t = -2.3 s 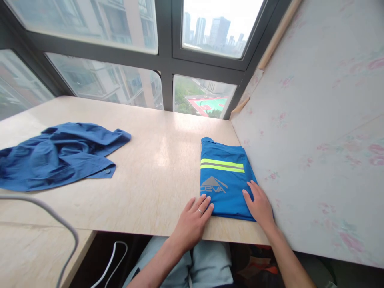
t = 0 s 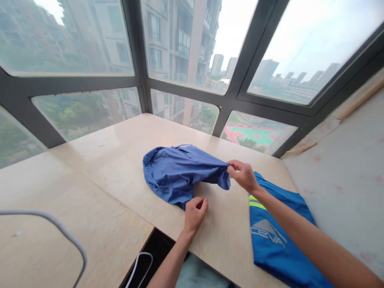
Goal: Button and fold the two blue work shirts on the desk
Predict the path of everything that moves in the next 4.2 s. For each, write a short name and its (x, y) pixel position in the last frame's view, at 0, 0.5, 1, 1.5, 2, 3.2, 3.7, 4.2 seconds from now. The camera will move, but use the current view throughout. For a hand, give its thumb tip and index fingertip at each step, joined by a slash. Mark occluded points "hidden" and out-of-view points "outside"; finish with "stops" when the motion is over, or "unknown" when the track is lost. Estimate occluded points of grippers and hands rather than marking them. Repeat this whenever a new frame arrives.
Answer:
blue short-sleeved button-up work shirt: (180, 172) (207, 196) (208, 198) (201, 197) (205, 194) (219, 250) hidden (315, 213)
left hand: (206, 200)/(208, 205) (193, 203)/(194, 209) (187, 163)/(187, 167) (189, 155)/(186, 147) (181, 141)/(180, 141) outside unknown
right hand: (228, 167)/(224, 167) (244, 258)/(240, 260) (238, 182)/(236, 173) (231, 174)/(230, 167) (249, 166)/(244, 161) (326, 129)/(329, 132) unknown

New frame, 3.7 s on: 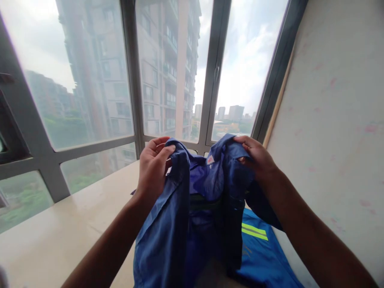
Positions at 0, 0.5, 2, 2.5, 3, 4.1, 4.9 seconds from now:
blue short-sleeved button-up work shirt: (192, 216) (198, 202) (184, 219) (181, 206) (182, 220) (183, 225) (187, 218)
left hand: (175, 146)/(169, 139) (194, 150)/(192, 148) (146, 185)/(143, 190) (134, 169)/(129, 175) unknown

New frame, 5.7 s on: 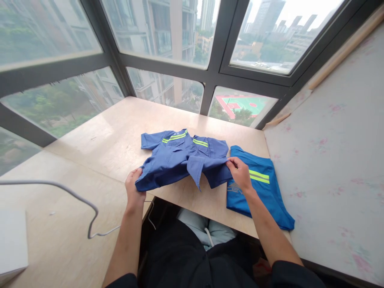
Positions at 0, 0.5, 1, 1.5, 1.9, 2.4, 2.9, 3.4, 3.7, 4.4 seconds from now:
blue short-sleeved button-up work shirt: (186, 158) (186, 158) (188, 159) (189, 157) (189, 160) (190, 161) (192, 172) (191, 174) (189, 171) (192, 151)
left hand: (142, 169)/(141, 170) (164, 181)/(156, 169) (155, 174)/(154, 175) (152, 165)/(147, 159) (178, 179)/(173, 174) (188, 167)/(183, 172) (177, 204)/(174, 218) (172, 172)/(162, 164) (176, 166)/(166, 159) (162, 164)/(164, 162)
right hand: (227, 161)/(224, 162) (215, 166)/(212, 166) (212, 178)/(209, 172) (214, 165)/(215, 170) (215, 174)/(213, 165) (213, 183)/(210, 186) (239, 192)/(236, 194) (214, 165)/(210, 158) (196, 163)/(197, 153) (206, 157)/(208, 150)

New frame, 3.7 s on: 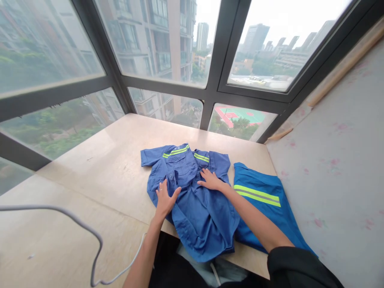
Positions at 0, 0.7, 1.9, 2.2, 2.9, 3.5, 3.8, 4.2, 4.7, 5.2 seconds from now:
blue short-sleeved button-up work shirt: (191, 194) (194, 173) (195, 179) (194, 183) (194, 184) (194, 185) (193, 185) (194, 187) stops
left hand: (177, 189)/(167, 180) (162, 190)/(164, 187) (173, 211)/(171, 205) (173, 211)/(172, 204) unknown
right hand: (198, 183)/(199, 172) (209, 177)/(210, 169) (230, 201)/(233, 191) (239, 220)/(237, 219) unknown

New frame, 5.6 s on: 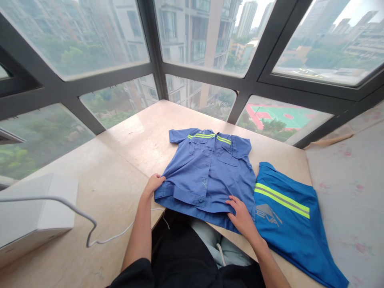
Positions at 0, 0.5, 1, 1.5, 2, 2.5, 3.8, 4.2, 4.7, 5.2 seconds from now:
left hand: (167, 178)/(164, 180) (163, 172)/(161, 174) (193, 193)/(191, 190) (197, 201)/(196, 194) (198, 202)/(198, 196) (201, 203)/(201, 209) (203, 200)/(204, 200) (205, 200)/(206, 200) (206, 199)/(208, 201) (205, 197)/(206, 201)
right hand: (231, 213)/(224, 202) (234, 205)/(227, 199) (220, 214)/(212, 202) (226, 195)/(223, 194) (208, 204)/(205, 204) (218, 197)/(218, 192) (215, 201)/(213, 200) (218, 199)/(218, 203) (211, 199)/(207, 198) (212, 199)/(209, 199)

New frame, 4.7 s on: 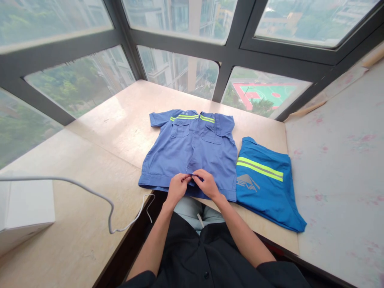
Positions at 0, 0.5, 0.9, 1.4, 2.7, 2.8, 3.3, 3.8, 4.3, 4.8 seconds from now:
right hand: (194, 176)/(191, 176) (195, 177)/(193, 177) (194, 178)/(194, 180) (198, 176)/(200, 180) (194, 176)/(192, 179) (194, 175)/(194, 181) (196, 178)/(193, 180) (196, 180)/(191, 182) (195, 178)/(192, 177) (195, 179)/(191, 177)

